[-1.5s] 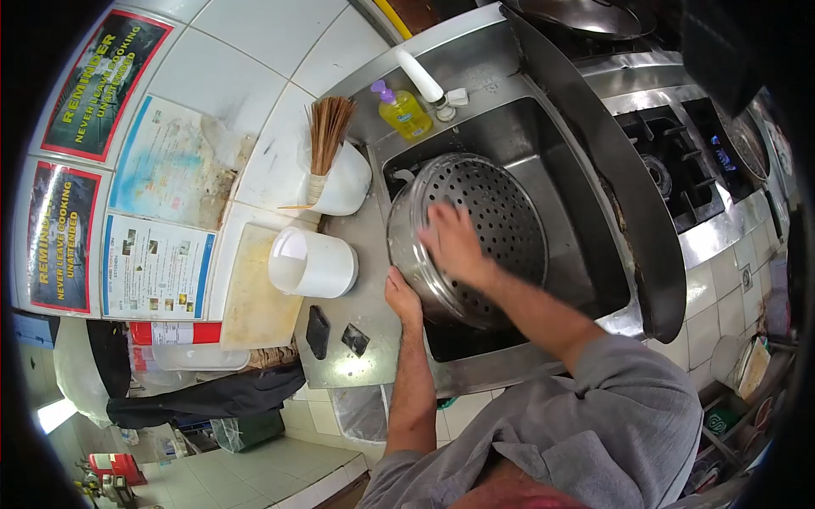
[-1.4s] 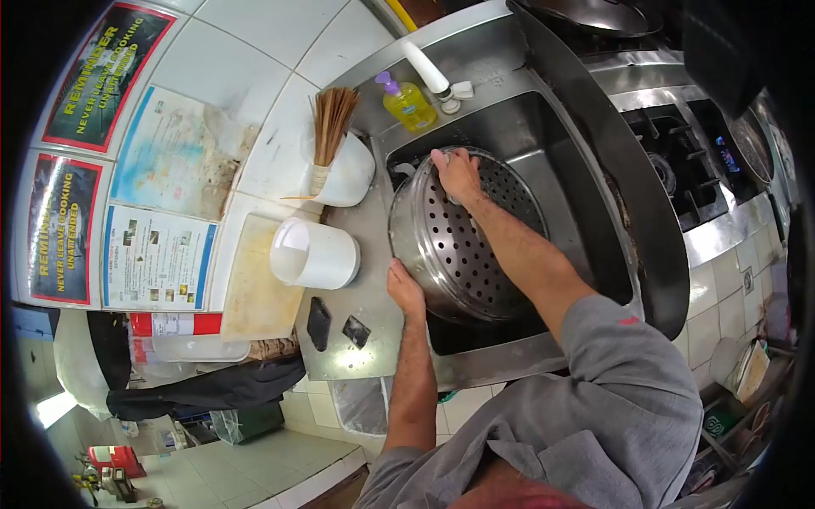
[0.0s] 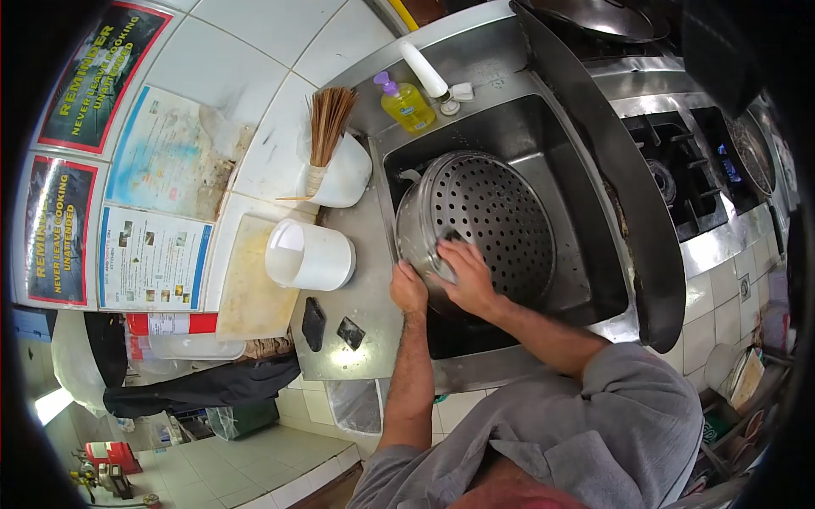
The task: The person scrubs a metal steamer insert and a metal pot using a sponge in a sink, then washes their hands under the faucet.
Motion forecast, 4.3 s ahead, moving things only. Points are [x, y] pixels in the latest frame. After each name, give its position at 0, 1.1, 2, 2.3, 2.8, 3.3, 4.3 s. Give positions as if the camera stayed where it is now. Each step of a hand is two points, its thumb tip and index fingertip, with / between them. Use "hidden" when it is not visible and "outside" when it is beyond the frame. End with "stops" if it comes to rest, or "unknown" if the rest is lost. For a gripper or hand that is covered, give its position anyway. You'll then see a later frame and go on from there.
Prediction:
perforated metal steamer insert: [475, 235] [472, 238] [475, 229] [476, 232] [476, 230] [479, 227] [497, 237]
gray-green scrubbing sponge: [447, 257] [458, 182] [456, 179] [457, 201] [456, 181] [460, 227] [518, 185]
left hand: [403, 260]/[406, 268] [406, 254]/[407, 262] [408, 252]/[408, 261] [408, 251]/[408, 260] [408, 250]/[409, 258] [409, 250]/[409, 260] [441, 233]/[449, 240]
right hand: [436, 271]/[441, 246] [446, 168]/[453, 167] [450, 161]/[452, 164] [446, 187]/[444, 181] [446, 163]/[449, 160] [441, 199]/[444, 194] [505, 171]/[507, 172]

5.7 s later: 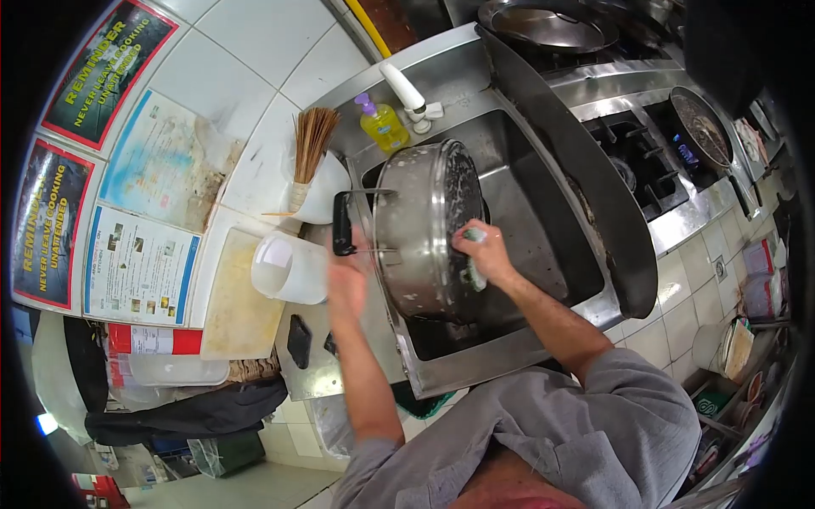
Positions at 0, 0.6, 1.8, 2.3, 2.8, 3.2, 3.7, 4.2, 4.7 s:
perforated metal steamer insert: [428, 232] [411, 248] [421, 256] [424, 257] [429, 252] [430, 250] stops
gray-green scrubbing sponge: [475, 255] [402, 205] [403, 197] [401, 178] [471, 193] [453, 180] [432, 204] [438, 253] [431, 277]
left hand: [350, 251]/[354, 233] [337, 285]/[329, 285] [356, 316]/[348, 314] [356, 318]/[349, 315] [358, 312]/[350, 310] [359, 310]/[352, 308] stops
right hand: [457, 240]/[459, 238] [391, 193]/[396, 192] [397, 186]/[402, 187] [400, 181]/[389, 171] [470, 193]/[456, 183] [451, 189]/[444, 178] [434, 202]/[428, 190] [444, 247]/[432, 239] [432, 280]/[428, 261]

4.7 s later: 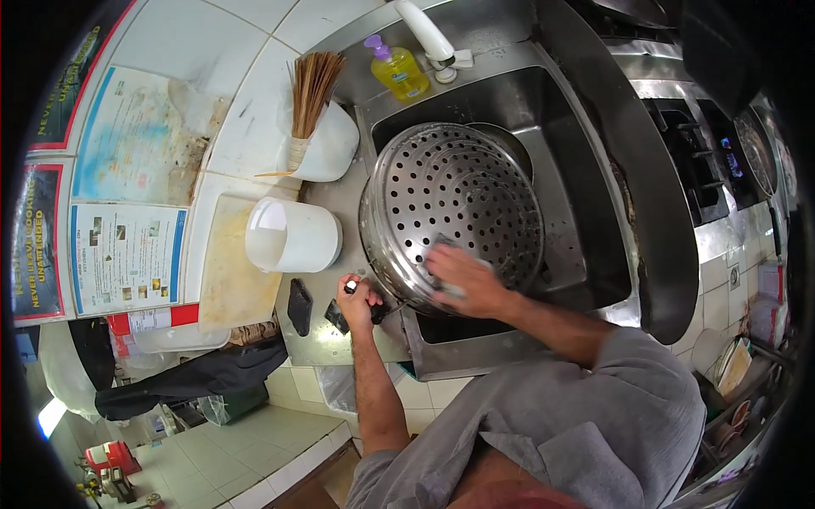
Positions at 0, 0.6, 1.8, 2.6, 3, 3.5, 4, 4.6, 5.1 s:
perforated metal steamer insert: [451, 219] [447, 219] [449, 218] [447, 220] [441, 226] [430, 252] [465, 246] [532, 239] [501, 248]
gray-green scrubbing sponge: [446, 263] [513, 198] [505, 221] [479, 199] [421, 282] [490, 275] [512, 279] [603, 270] [565, 180]
left hand: [363, 280]/[356, 277] [364, 281]/[357, 278] [363, 275]/[357, 273] [363, 274]/[358, 271] [361, 274]/[356, 271] [374, 262]/[368, 257] [408, 264]/[398, 261] [462, 222]/[440, 226] [470, 183]/[451, 178]
right hand: [447, 267]/[444, 245] [496, 188]/[501, 187] [490, 213]/[498, 198] [467, 187]/[474, 181] [410, 291]/[408, 261] [468, 275]/[467, 263] [502, 238]/[508, 230] [596, 240]/[593, 226] [571, 191]/[550, 172]

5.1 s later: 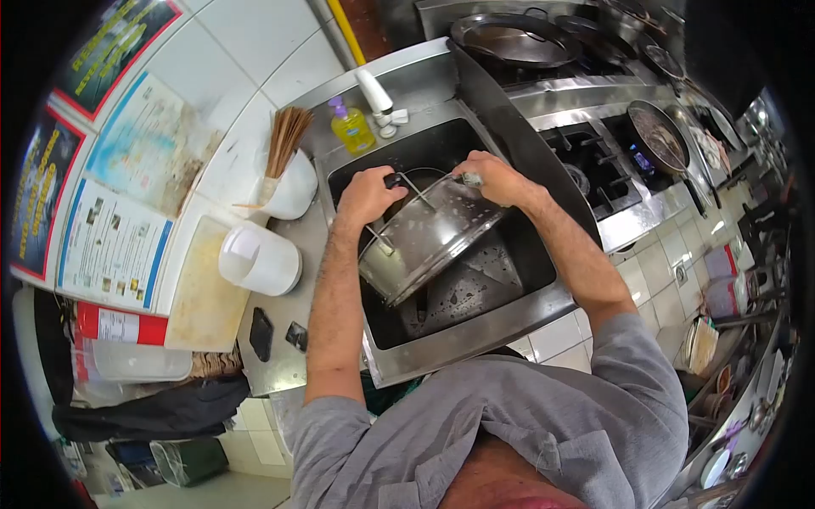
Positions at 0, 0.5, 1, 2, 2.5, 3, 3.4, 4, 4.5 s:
perforated metal steamer insert: [430, 235] [425, 238] [421, 243] [440, 239] [450, 237] [461, 207] [455, 199] [462, 202] [461, 195]
gray-green scrubbing sponge: [471, 179] [433, 168] [412, 184] [422, 232] [479, 217] [453, 239] [439, 219] [447, 202] [448, 217]
left hand: [403, 189]/[390, 187] [390, 191]/[383, 181] [388, 194]/[378, 184] [429, 179]/[407, 169] [439, 162]/[426, 178] [430, 138]/[429, 155] [418, 136]/[418, 153] [430, 136]/[427, 150] [422, 135]/[418, 145]
right hand: [477, 187]/[459, 175] [436, 184]/[426, 173] [424, 188]/[414, 176] [434, 228]/[422, 221] [471, 229]/[466, 211] [461, 238]/[455, 223] [450, 227]/[437, 198] [458, 210]/[450, 196] [452, 217]/[446, 202]

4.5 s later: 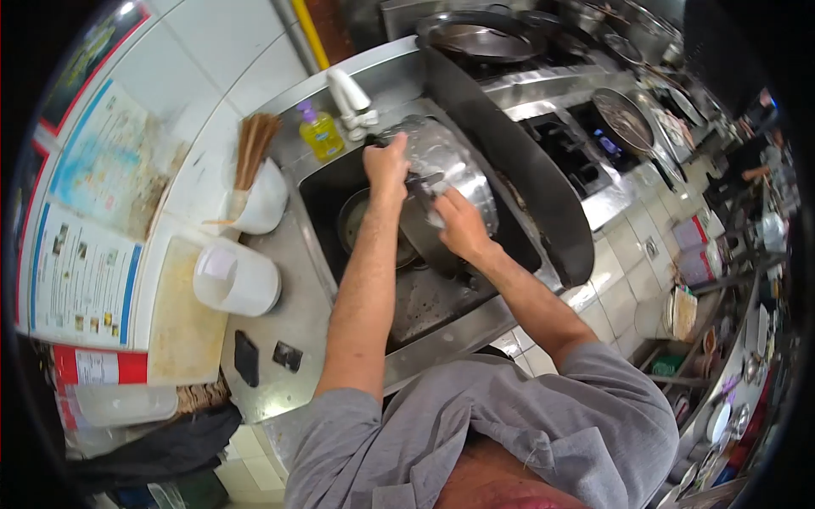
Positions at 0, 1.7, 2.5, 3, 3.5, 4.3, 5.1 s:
perforated metal steamer insert: [446, 191] [444, 183] [413, 213] [410, 240] [409, 239] [405, 232] [411, 229]
gray-green scrubbing sponge: [437, 214] [444, 216] [403, 118] [397, 173] [400, 179] [393, 190] [378, 251]
left hand: [403, 132]/[399, 143] [438, 250]/[441, 246] [395, 146]/[397, 156] [401, 260]/[389, 243] [405, 309]/[390, 302] [363, 265]/[354, 273] [370, 259]/[363, 264]
right hand: [441, 214]/[435, 199] [449, 224]/[444, 209] [407, 129]/[395, 111] [402, 174]/[389, 165] [413, 177]/[392, 171] [399, 188]/[380, 195] [386, 231]/[374, 232]

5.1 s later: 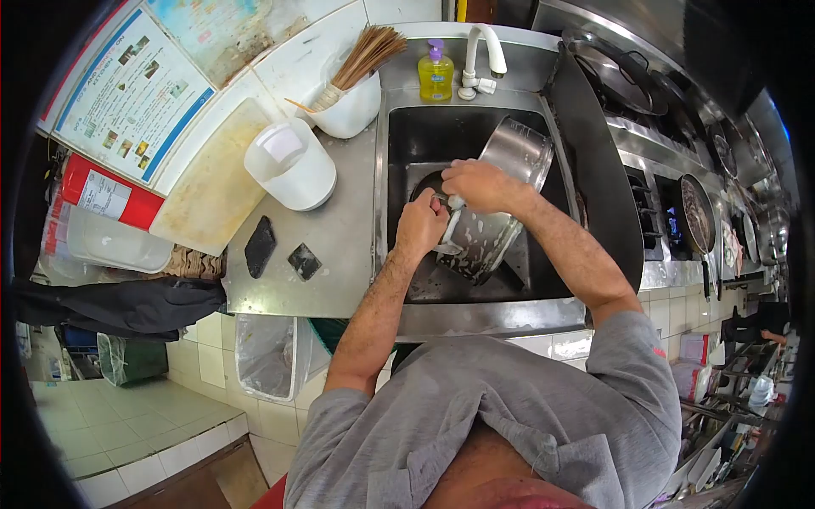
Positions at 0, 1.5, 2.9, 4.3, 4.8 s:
perforated metal steamer insert: [494, 200] [539, 205] [545, 194] stops
gray-green scrubbing sponge: [455, 204] [534, 231] [523, 248] [520, 241] [559, 259]
left hand: [442, 207]/[433, 208] [540, 174]/[525, 190] [563, 161]/[547, 171] [558, 163]/[542, 169] [537, 160]/[529, 148]
right hand: [471, 189]/[460, 185] [537, 241]/[531, 226] [525, 245]/[533, 225] [523, 250]/[527, 232] [548, 254]/[551, 242]

